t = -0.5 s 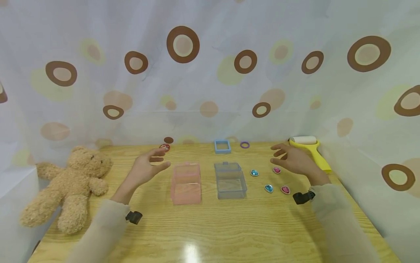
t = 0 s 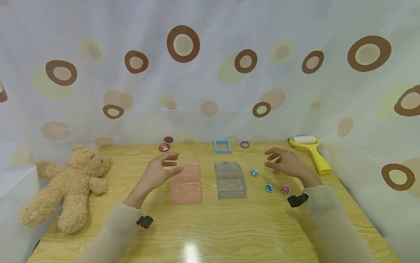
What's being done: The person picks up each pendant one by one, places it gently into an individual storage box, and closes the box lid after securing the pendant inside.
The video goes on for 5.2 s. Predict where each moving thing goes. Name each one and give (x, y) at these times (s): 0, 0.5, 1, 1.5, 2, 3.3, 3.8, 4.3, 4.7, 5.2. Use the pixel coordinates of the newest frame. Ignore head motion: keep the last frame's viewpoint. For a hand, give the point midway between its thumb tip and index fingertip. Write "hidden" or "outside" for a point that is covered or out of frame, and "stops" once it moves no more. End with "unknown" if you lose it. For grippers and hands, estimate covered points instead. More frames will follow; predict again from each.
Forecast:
blue gem pendant: (254, 172) (254, 172) (254, 172) (254, 172) (253, 172) (254, 172) (253, 167) (245, 168) (239, 173) (236, 180)
left hand: (188, 159) (197, 164) (210, 170) (221, 175) (225, 179) stops
right hand: (267, 158) (262, 163) (259, 164) (258, 166) (257, 168) (256, 170) (255, 167) (248, 168) (242, 172) (239, 179)

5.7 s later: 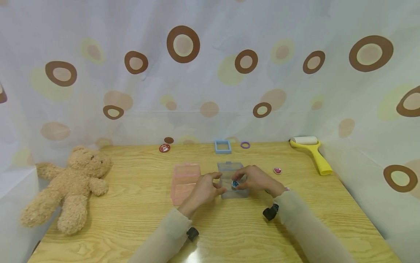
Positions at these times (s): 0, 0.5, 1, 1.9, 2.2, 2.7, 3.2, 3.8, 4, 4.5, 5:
right hand: (238, 183) (238, 184) (240, 179) (256, 172) (261, 174) (268, 180) (269, 185) stops

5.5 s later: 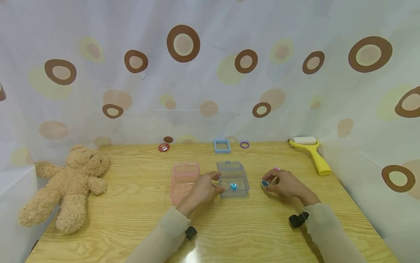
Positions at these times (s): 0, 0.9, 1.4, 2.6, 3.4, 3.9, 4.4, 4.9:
blue gem pendant: (265, 183) (250, 171) (241, 173) (234, 183) stops
left hand: (228, 179) (228, 179) (228, 179) (228, 178) (228, 180) (222, 176) (207, 175) (193, 176)
right hand: (267, 182) (253, 172) (243, 173) (238, 182) (241, 177) (251, 166) (260, 160) (267, 159)

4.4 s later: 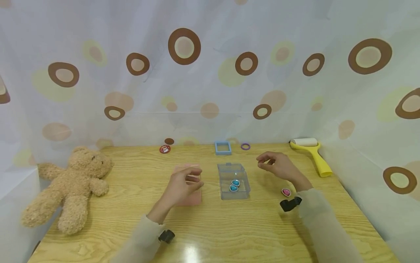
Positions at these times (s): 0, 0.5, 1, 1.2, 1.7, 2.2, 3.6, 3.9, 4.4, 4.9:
pink gem pendant: (277, 172) (277, 172) (277, 172) (277, 172) (277, 171) (277, 171) (275, 171) (270, 169) (261, 166) (246, 168)
left hand: (208, 176) (194, 177) (184, 176) (183, 178) (184, 182) stops
right hand: (260, 161) (268, 161) (274, 163) (275, 165) (276, 168) (276, 170) (274, 170) (270, 168) (262, 166) (248, 168)

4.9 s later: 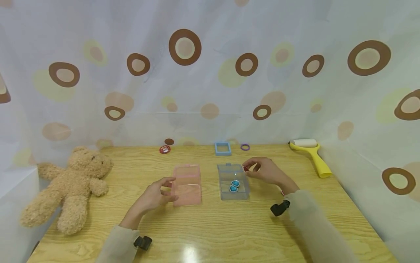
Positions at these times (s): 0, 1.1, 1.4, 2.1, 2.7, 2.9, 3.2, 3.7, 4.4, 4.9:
pink gem pendant: (246, 169) (220, 171) (212, 175) (195, 183) (191, 188) (190, 189) (190, 192) stops
right hand: (248, 169) (223, 172) (215, 174) (200, 183) (195, 188) (195, 188) (194, 188) (196, 185) (206, 176) (219, 175)

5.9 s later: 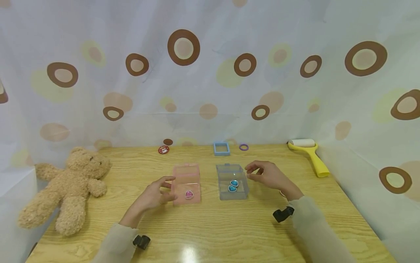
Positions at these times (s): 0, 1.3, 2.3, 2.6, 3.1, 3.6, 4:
pink gem pendant: (284, 192) (284, 192) (283, 192) (280, 190) (273, 182) (261, 177) (250, 174)
right hand: (250, 171) (282, 187) (282, 190) (280, 188) (274, 181) (263, 177) (251, 174)

